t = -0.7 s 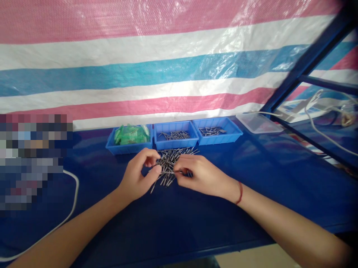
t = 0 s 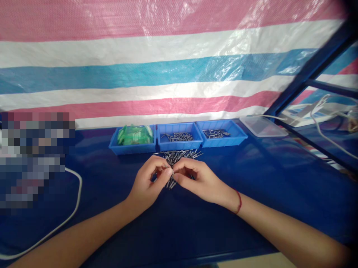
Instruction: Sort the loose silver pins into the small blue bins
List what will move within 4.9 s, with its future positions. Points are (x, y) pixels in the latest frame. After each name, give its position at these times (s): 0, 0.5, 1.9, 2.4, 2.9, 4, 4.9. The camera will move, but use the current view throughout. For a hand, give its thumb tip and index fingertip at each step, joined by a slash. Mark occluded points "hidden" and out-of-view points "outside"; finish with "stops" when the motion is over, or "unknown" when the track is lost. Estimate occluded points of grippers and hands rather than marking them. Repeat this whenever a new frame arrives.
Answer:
silver pin: hidden hidden hidden hidden (178, 172) (176, 167) (196, 135)
left hand: (169, 170)/(169, 173) (169, 172)/(171, 172) (177, 183)/(179, 174) (177, 183)/(172, 181) (175, 175)/(174, 176) (173, 171)/(174, 171) (169, 169)/(172, 163)
right hand: (174, 177)/(173, 179) (174, 177)/(173, 177) (209, 132)/(213, 127) (183, 167)/(181, 163) (185, 174)/(183, 175) (179, 168)/(179, 171) (202, 140)/(199, 141)

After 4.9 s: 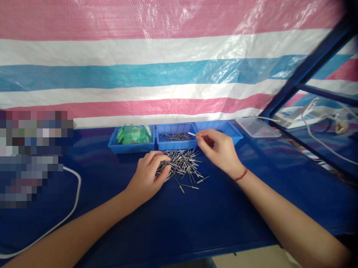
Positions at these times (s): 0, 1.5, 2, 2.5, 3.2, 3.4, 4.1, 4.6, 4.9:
silver pin: hidden (173, 166) (173, 167) (173, 165) (192, 139) hidden hidden hidden hidden
left hand: (168, 167)/(170, 161) (170, 170)/(170, 165) (170, 170)/(170, 170) (169, 167)/(170, 166) (169, 168)/(170, 163) (167, 168)/(168, 162) (165, 169)/(168, 167) (165, 166)/(166, 166) (163, 164)/(167, 163)
right hand: (199, 140)/(196, 141) (174, 175)/(171, 177) (173, 173)/(171, 176) (176, 169)/(175, 170) (195, 142)/(195, 144) (212, 128)/(213, 126) (190, 150)/(185, 149) (176, 171)/(177, 172) (172, 174)/(174, 171)

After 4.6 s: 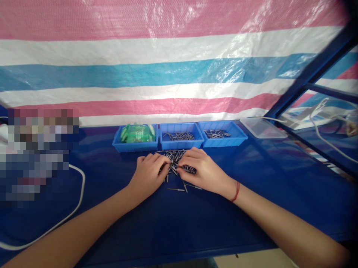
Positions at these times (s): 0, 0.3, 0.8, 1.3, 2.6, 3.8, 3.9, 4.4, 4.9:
silver pin: hidden hidden (166, 159) (174, 162) (193, 142) hidden hidden hidden hidden
left hand: (168, 165)/(169, 165) (166, 163)/(170, 162) (167, 163)/(167, 159) (171, 163)/(170, 164) (172, 165)/(174, 162) (177, 172)/(175, 172) (176, 171)/(175, 171) (173, 167)/(172, 168) (173, 167)/(173, 167)
right hand: (179, 170)/(180, 171) (176, 173)/(177, 171) (179, 163)/(181, 167) (177, 166)/(173, 167) (199, 144)/(197, 144) (182, 172)/(183, 179) (182, 171)/(184, 179) (179, 170)/(178, 174) (179, 169)/(177, 172)

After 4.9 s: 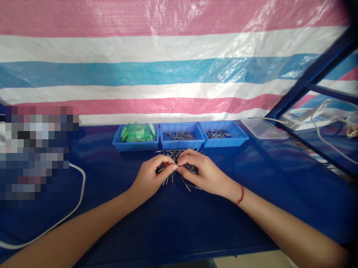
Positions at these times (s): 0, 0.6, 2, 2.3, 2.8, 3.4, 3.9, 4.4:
left hand: (174, 166)/(173, 167) (175, 166)/(174, 166) (165, 179)/(158, 181) (174, 176)/(165, 174) (181, 185)/(176, 157) (181, 184)/(180, 162) (177, 170)/(180, 167) (175, 169)/(177, 169)
right hand: (180, 169)/(178, 172) (183, 166)/(181, 166) (191, 188)/(198, 185) (188, 173)/(191, 176) (188, 174)/(188, 160) (188, 162)/(184, 164) (182, 165)/(176, 164) (182, 164)/(177, 163)

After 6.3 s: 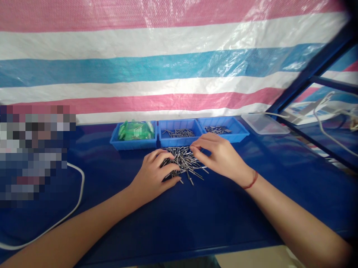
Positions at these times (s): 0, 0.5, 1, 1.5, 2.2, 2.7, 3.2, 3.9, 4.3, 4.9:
silver pin: hidden (178, 165) (177, 164) (177, 162) (188, 146) hidden hidden hidden hidden hidden
left hand: (178, 178)/(179, 171) (174, 166)/(175, 165) (172, 166)/(175, 164) (171, 164)/(174, 162) (171, 163)/(172, 158) (170, 174)/(176, 169) (175, 171)/(173, 170) (166, 158)/(169, 158) (167, 160)/(170, 159) (174, 166)/(177, 166)
right hand: (193, 149)/(192, 153) (179, 170)/(176, 173) (179, 169)/(178, 171) (181, 165)/(179, 165) (191, 148)/(191, 148) (211, 129)/(211, 126) (194, 145)/(191, 144) (178, 163)/(178, 162) (176, 165)/(179, 161) (178, 164)/(180, 164)

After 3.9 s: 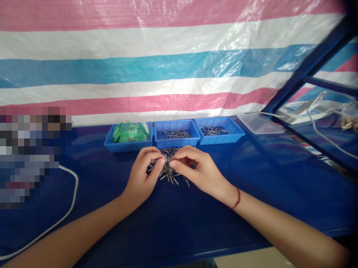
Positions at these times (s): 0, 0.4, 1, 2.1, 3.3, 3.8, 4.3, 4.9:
left hand: (161, 160)/(164, 161) (162, 163)/(165, 162) (169, 169)/(172, 169) (165, 167)/(166, 164) (170, 167)/(170, 168) (166, 164)/(167, 160) stops
right hand: (173, 165)/(174, 165) (171, 168)/(174, 164) (173, 167)/(175, 167) (173, 167)/(171, 170) (179, 168)/(175, 166) (173, 169)/(173, 172) (172, 168)/(172, 173) (174, 166)/(173, 168)

